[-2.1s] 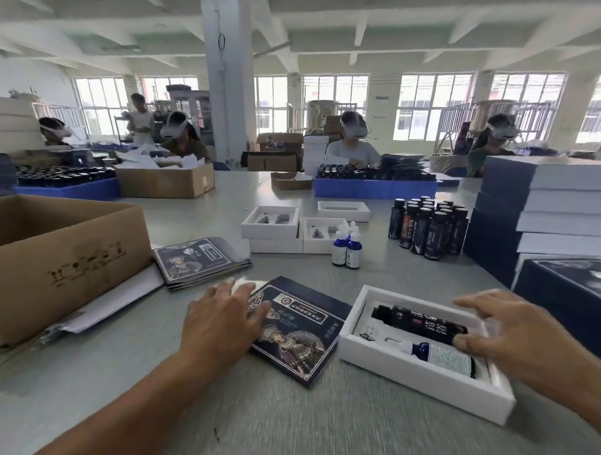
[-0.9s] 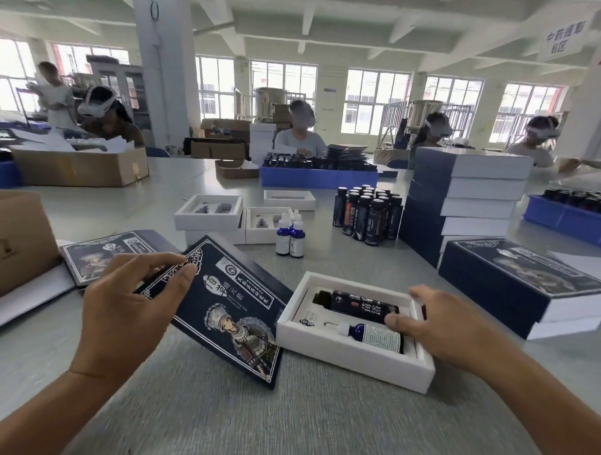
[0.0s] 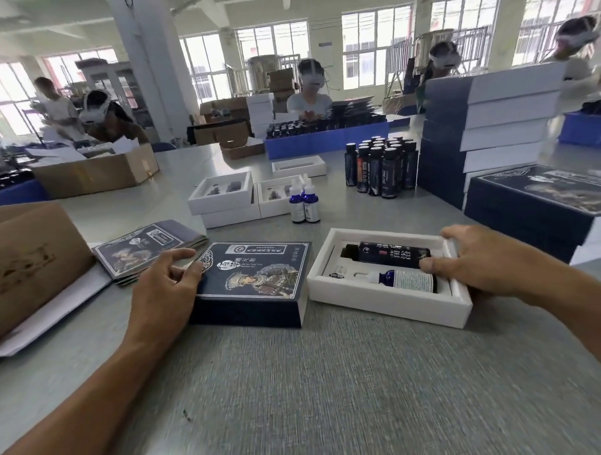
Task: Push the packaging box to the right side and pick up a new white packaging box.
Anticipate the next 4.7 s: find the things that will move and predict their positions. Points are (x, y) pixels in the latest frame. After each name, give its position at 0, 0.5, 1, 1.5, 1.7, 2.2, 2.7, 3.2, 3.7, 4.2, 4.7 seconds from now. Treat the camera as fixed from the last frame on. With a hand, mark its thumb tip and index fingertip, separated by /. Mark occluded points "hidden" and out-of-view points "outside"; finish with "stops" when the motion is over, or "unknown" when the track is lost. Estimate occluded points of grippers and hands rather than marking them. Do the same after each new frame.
navy printed box sleeve: (249, 280) (251, 279) (258, 283) (270, 284) (269, 284) (301, 289) (311, 289) stops
white box tray with two bottles: (388, 276) (380, 287) (387, 291) (383, 290) (382, 290) (401, 289) (410, 289) (389, 289) (378, 290) (375, 290) hidden
left hand: (200, 261)/(198, 250) (200, 262)/(199, 250) (207, 262)/(205, 252) (224, 267)/(221, 251) (228, 269)/(223, 254) (264, 279)/(259, 259) (275, 284)/(262, 250) (272, 284)/(262, 252) (274, 286)/(266, 256) (274, 286)/(268, 259) (275, 283)/(260, 253)
right hand: (416, 265)/(433, 251) (402, 272)/(420, 260) (405, 276)/(416, 244) (393, 269)/(413, 238) (394, 266)/(412, 263) (390, 257)/(404, 260) (413, 256)/(410, 269) (396, 266)/(387, 270) (373, 283)/(369, 274) (368, 289)/(362, 272) (362, 291)/(354, 271)

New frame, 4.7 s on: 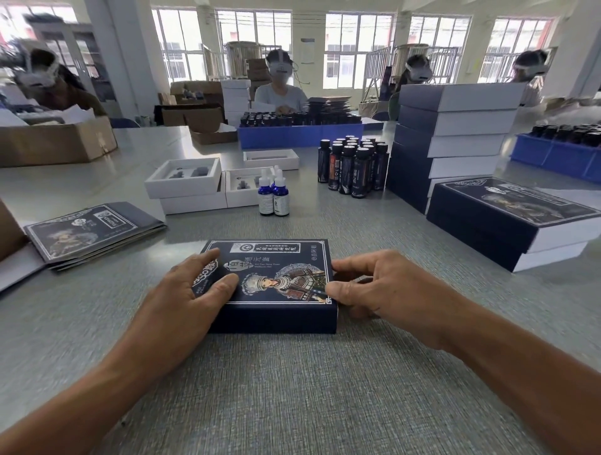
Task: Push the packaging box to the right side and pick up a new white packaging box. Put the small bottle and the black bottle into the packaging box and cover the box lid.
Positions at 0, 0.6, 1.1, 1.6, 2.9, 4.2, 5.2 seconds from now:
navy printed box sleeve: (269, 281) (269, 284) (484, 174) (509, 186) (497, 182) stops
white box tray: (184, 177) (184, 177) (184, 177) (184, 177) (190, 172) (262, 278) (269, 277)
left hand: (234, 276)/(221, 243) (236, 272)/(227, 247) (249, 278)/(263, 268) (243, 303)/(240, 274) (187, 191)/(184, 163) (214, 261)/(236, 252) (206, 262)/(230, 245)
right hand: (325, 287)/(318, 267) (326, 268)/(336, 237) (584, 141)/(569, 133) (577, 176)/(590, 181) (323, 262)/(338, 263) (329, 245)/(336, 256) (273, 193)/(284, 202)

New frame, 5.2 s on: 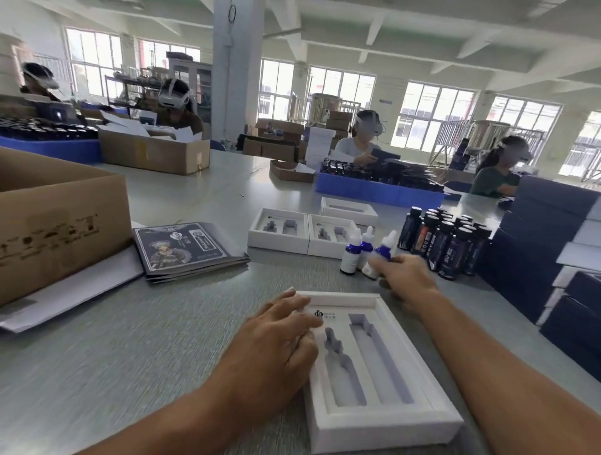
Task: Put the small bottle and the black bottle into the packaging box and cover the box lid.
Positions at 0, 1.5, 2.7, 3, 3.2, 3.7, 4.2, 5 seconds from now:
white box tray: (371, 366) (385, 401) (418, 352) (424, 342) (424, 354) (405, 408) (380, 403) (385, 400)
small blue dropper bottle: (378, 259) (377, 415) (367, 386) (364, 380) (374, 395) (376, 404) (376, 404) (471, 395)
tall black bottle: (454, 254) (454, 254) (457, 252) (459, 259) (469, 260) (416, 343) (395, 365) (395, 365)
left hand: (310, 330)/(329, 312) (390, 400)/(389, 368) unknown
right hand: (367, 256)/(374, 268) (367, 399)/(387, 424) (440, 260)/(458, 267) (449, 269)/(461, 273) (453, 273)/(456, 279) (418, 344)/(421, 318) (388, 372)/(388, 332) (395, 387)/(391, 332)

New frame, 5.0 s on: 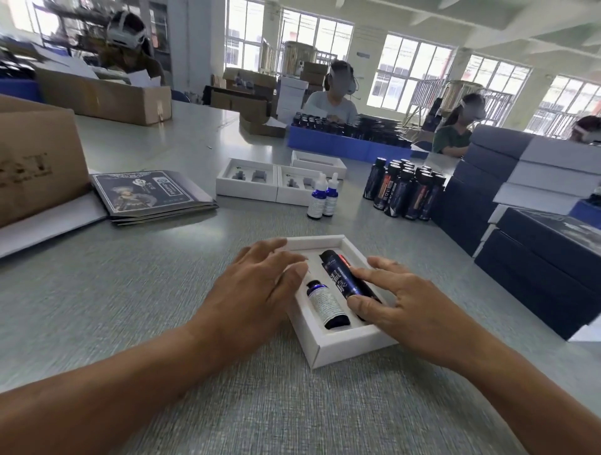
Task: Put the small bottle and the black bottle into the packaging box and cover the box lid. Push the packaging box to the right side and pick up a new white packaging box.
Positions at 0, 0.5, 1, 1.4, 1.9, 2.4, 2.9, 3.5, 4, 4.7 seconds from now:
white box tray: (333, 298) (374, 292) (373, 295) (369, 290) (396, 291) (397, 291) (400, 293) (400, 293) (399, 290) (408, 292)
tall black bottle: (347, 281) (384, 272) (386, 275) (389, 270) (409, 273) (408, 273) (407, 274) (408, 273) (408, 271) (418, 273)
navy printed box sleeve: (152, 192) (152, 192) (152, 192) (140, 196) (246, 252) (244, 266) (252, 251) (256, 248) (254, 246) (241, 250)
left hand: (302, 262)/(308, 255) (308, 280)/(310, 259) (255, 239)/(246, 208) (177, 212)/(153, 200) (311, 283)/(297, 272) (255, 247)/(232, 224) (244, 215)/(234, 193) (253, 201)/(247, 186) (249, 192)/(244, 173) (221, 220)/(216, 213)
right hand: (346, 296)/(346, 257) (402, 287)/(394, 267) (413, 291)/(411, 276) (396, 274)/(392, 271) (428, 273)/(416, 271) (430, 273)/(417, 265) (430, 274)/(418, 266) (431, 274)/(418, 267) (430, 274)/(419, 265) (428, 286)/(428, 274)

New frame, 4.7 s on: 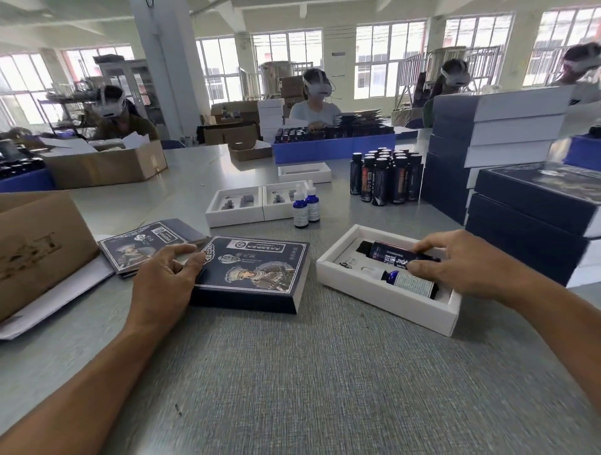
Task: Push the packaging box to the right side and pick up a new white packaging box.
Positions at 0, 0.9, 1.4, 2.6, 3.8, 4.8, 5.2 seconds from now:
white box tray: (390, 277) (378, 296) (381, 297) (386, 301) (379, 296) (348, 294) (354, 292)
tall black bottle: (394, 256) (369, 274) (369, 276) (371, 277) (364, 275) (364, 275) hidden
navy printed box sleeve: (251, 272) (258, 276) (258, 277) (270, 282) (279, 285) (278, 287) (284, 287)
left hand: (203, 252)/(199, 247) (212, 253)/(208, 246) (210, 255)/(210, 249) (232, 262)/(230, 253) (242, 267)/(240, 258) (241, 265)/(239, 257) (248, 267)/(245, 257)
right hand: (405, 266)/(407, 254) (380, 281)/(379, 271) (388, 283)/(381, 273) (389, 284)/(378, 270) (399, 262)/(401, 269) (368, 279)/(362, 279) (368, 280)/(359, 282)

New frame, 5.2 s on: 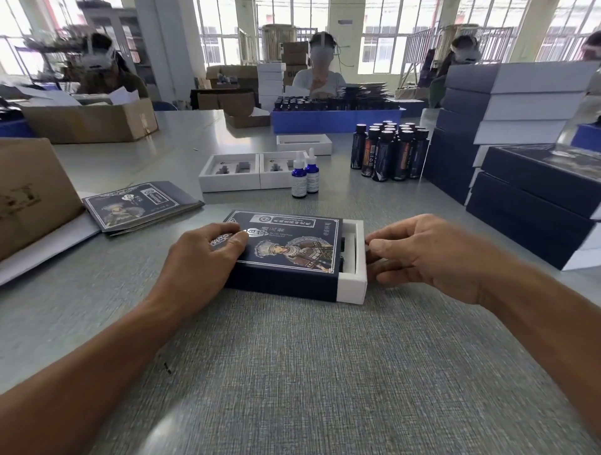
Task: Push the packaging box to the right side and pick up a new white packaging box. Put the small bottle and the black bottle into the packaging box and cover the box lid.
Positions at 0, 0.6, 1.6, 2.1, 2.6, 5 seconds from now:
navy printed box sleeve: (283, 251) (290, 252) (296, 250) (297, 248) (299, 247) hidden
left hand: (244, 231)/(241, 221) (254, 235)/(251, 221) (259, 236)/(254, 220) (258, 234)/(254, 219) (260, 236)/(256, 220) (284, 256)/(284, 238)
right hand: (369, 250)/(359, 252) (360, 255)/(347, 256) (346, 253)/(341, 254) (348, 245)/(342, 246) (351, 239)/(347, 244) (384, 213)/(385, 221)

